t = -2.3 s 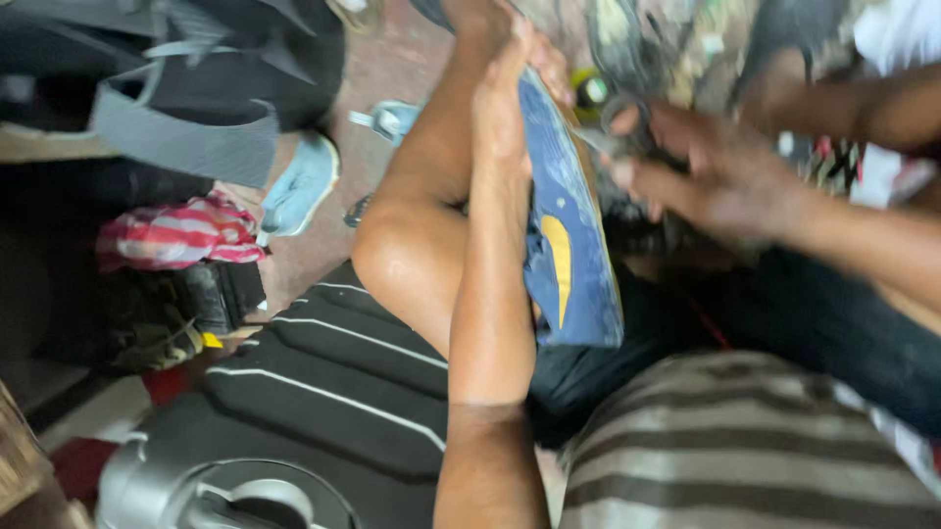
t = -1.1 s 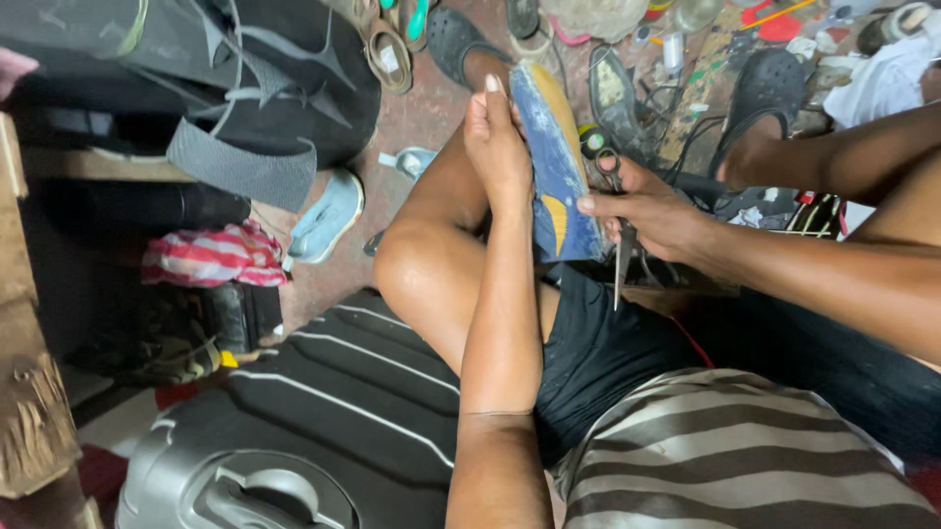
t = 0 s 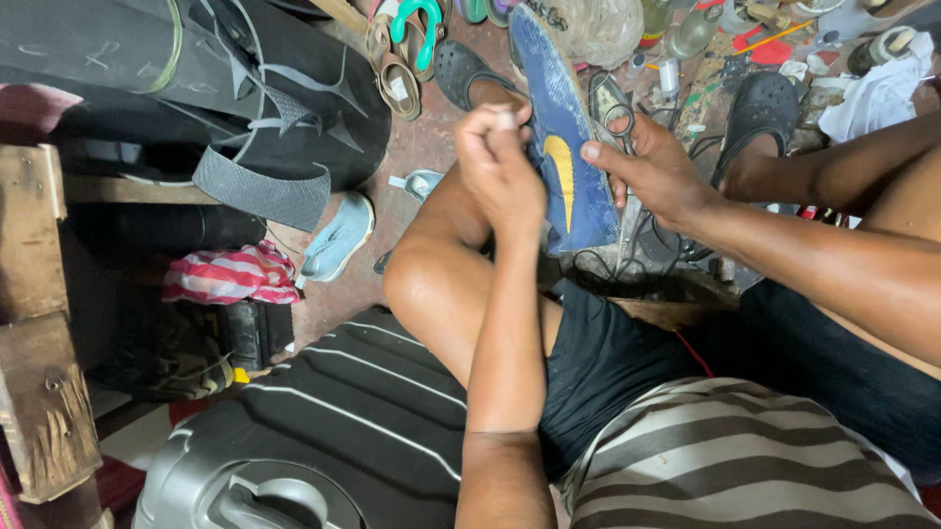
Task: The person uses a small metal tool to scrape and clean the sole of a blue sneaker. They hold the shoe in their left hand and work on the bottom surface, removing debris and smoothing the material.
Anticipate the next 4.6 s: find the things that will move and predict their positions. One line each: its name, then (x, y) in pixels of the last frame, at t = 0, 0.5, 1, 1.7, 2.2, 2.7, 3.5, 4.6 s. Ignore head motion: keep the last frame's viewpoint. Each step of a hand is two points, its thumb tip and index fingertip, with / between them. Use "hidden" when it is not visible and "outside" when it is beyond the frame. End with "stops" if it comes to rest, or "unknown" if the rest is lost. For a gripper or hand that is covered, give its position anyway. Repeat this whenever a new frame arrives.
blue sneaker with yellow swoosh: (563, 135) (547, 194) (534, 211) (551, 217) (549, 220) (542, 225) (543, 215) (536, 213)
metal scissors: (629, 184) (619, 223) (647, 155) (646, 163) (609, 173) (600, 208) (646, 178) (620, 222)
left hand: (502, 119)/(506, 120) (474, 100)/(490, 80) (466, 110)/(510, 92) (524, 110)/(552, 112) (514, 109)/(542, 116) (508, 106)/(543, 113) (494, 104)/(534, 109) (481, 101)/(527, 111)
right hand: (585, 152)/(595, 141) (579, 182)/(579, 187) (620, 179)/(625, 167) (589, 185)/(591, 175) (589, 195)/(593, 181) (569, 202)/(572, 188) (591, 211)/(600, 201) (572, 201)/(593, 189)

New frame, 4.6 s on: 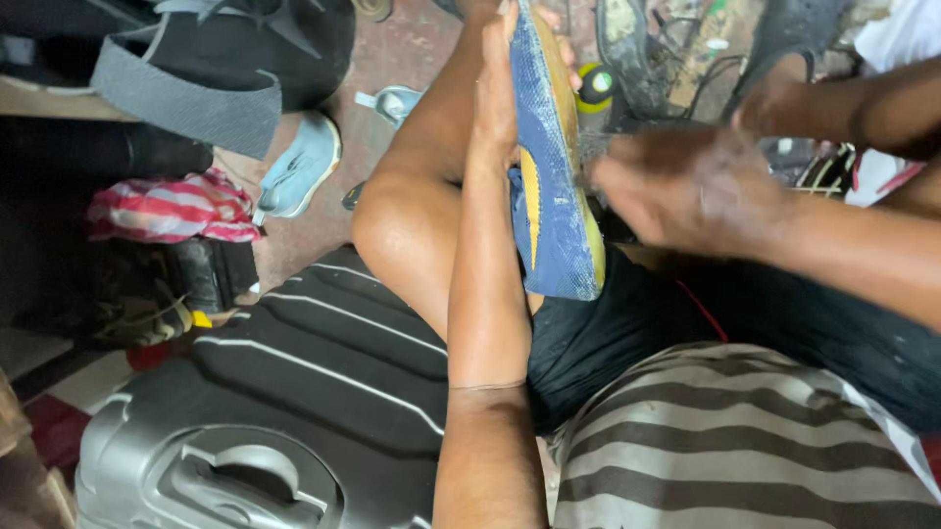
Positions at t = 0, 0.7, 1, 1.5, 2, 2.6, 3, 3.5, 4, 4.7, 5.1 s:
blue sneaker with yellow swoosh: (553, 159) (558, 158) (559, 157) (527, 103) (599, 4) outside outside outside outside (586, 2) (557, 14)
metal scissors: (669, 179) (662, 212) (671, 214) (658, 168) (710, 104) (721, 68) outside outside outside (700, 89) (684, 119)
left hand: (497, 8)/(552, 26) (496, 12)/(570, 46) (507, 5)/(569, 37) outside (431, 13)/(469, 29) (555, 12)/outside (586, 25)/(589, 13) (587, 31)/(592, 22) (539, 10)/outside (551, 28)/(558, 19) (530, 18)/(541, 16)
right hand: (611, 149)/(640, 135) (610, 215)/(615, 209) (618, 239)/(614, 229) (618, 167)/(620, 128) (657, 91)/(680, 50) (665, 60)/(697, 7) (687, 8)/outside (685, 0)/outside outside (629, 92)/(632, 83) (617, 131)/(627, 121)

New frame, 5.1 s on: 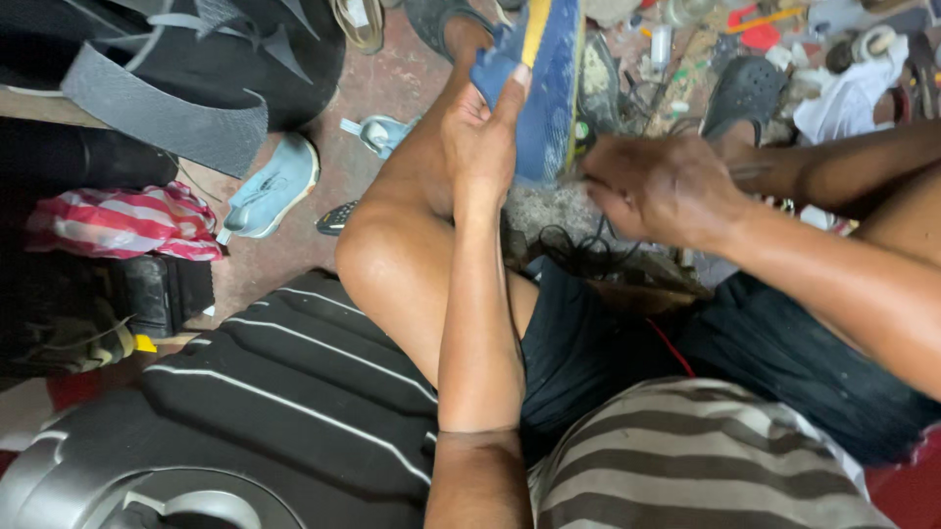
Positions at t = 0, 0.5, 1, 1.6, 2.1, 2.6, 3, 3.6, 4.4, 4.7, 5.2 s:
blue sneaker with yellow swoosh: (541, 71) (555, 76) (562, 73) (555, 70) (551, 72) (543, 73) (549, 83) (553, 88) (551, 77) (550, 71) (543, 94)
metal scissors: (654, 176) (646, 103) (643, 79) (643, 135) (641, 128) (654, 128) (654, 154) (658, 158) (643, 137) (662, 113) (636, 141)
left hand: (517, 71)/(527, 70) (529, 83)/(534, 67) (542, 87)/(546, 68) (541, 90)/(538, 82) (543, 96)/(542, 66) (536, 94)/(535, 69) (528, 92)/(533, 68) (521, 90)/(529, 72) (530, 83)/(528, 55) (532, 98)/(528, 60) (533, 104)/(528, 73)
right hand: (594, 181)/(603, 173) (624, 106)/(636, 101) (622, 107)/(633, 94) (610, 129)/(614, 127) (612, 140)/(619, 132) (609, 142)/(616, 136) (613, 149)/(605, 130) (611, 149)/(606, 135) (607, 143)/(606, 129) (628, 123)/(637, 111) (612, 149)/(613, 146)

